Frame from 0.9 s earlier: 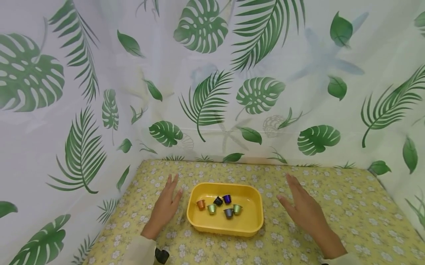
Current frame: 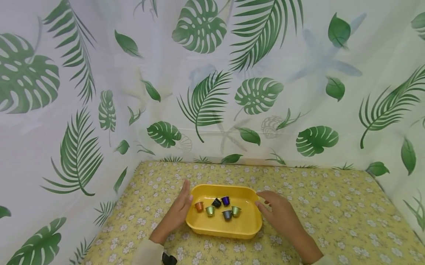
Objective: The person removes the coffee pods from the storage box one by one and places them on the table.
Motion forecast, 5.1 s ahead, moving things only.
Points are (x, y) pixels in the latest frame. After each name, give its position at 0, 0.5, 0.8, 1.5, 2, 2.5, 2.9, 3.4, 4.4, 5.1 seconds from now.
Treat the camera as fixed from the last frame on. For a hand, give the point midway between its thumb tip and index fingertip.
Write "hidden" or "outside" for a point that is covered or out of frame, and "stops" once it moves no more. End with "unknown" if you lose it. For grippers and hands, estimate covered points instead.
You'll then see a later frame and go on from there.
light green coffee pod: (236, 211) (236, 211) (236, 211) (236, 211) (235, 211) (234, 208) (234, 207) (234, 208) (236, 207) (244, 202)
right hand: (258, 193) (250, 198) (246, 200) (242, 201) (241, 203) (239, 203) (238, 204) (237, 203) (238, 200) (245, 196)

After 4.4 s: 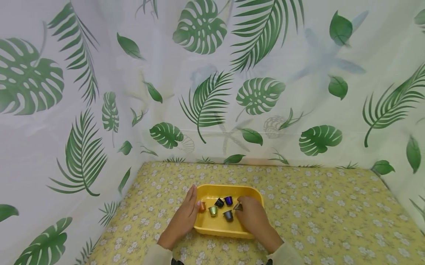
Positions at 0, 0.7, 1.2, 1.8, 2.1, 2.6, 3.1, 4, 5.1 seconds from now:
light green coffee pod: (238, 207) (246, 202) (256, 199) (263, 196) (268, 195) (273, 192) (274, 194) stops
right hand: (240, 200) (247, 197) (257, 193) (265, 190) (269, 189) (273, 187) (274, 188) stops

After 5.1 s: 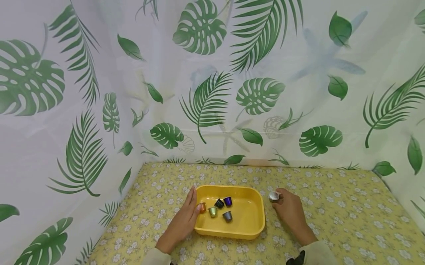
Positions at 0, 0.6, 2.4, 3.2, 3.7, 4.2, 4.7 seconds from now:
right hand: (275, 191) (277, 194) (244, 202) (235, 205) (231, 207) stops

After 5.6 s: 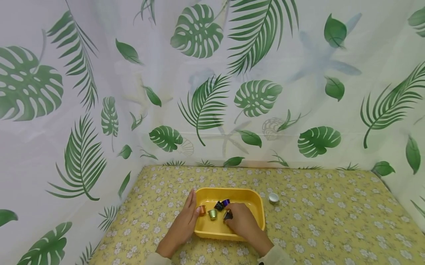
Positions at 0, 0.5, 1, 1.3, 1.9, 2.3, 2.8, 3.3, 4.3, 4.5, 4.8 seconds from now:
gray coffee pod: (228, 215) (231, 215) (234, 214) (235, 213) (242, 209) (247, 207) (259, 204) (267, 203) (281, 200) (283, 200) (285, 200)
right hand: (229, 209) (231, 209) (234, 209) (236, 207) (244, 203) (249, 202) (261, 198) (268, 196) (280, 194) (283, 194) (284, 193)

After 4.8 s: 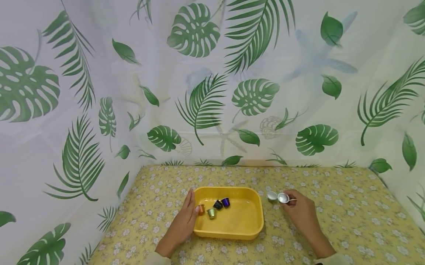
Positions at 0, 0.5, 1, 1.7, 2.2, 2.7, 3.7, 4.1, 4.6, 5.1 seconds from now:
right hand: (283, 192) (285, 193) (285, 191) (284, 191) (284, 191) (285, 193) (290, 193) (284, 190) (277, 189) (268, 189)

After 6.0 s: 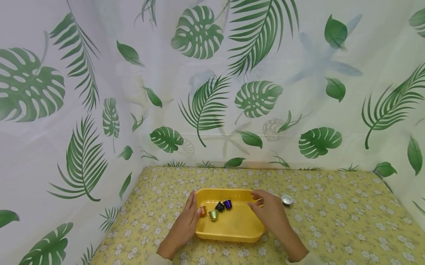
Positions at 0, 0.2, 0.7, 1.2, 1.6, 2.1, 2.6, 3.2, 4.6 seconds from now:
right hand: (252, 193) (249, 195) (243, 198) (239, 200) (236, 200) (234, 197) (233, 199) (231, 202) (232, 204)

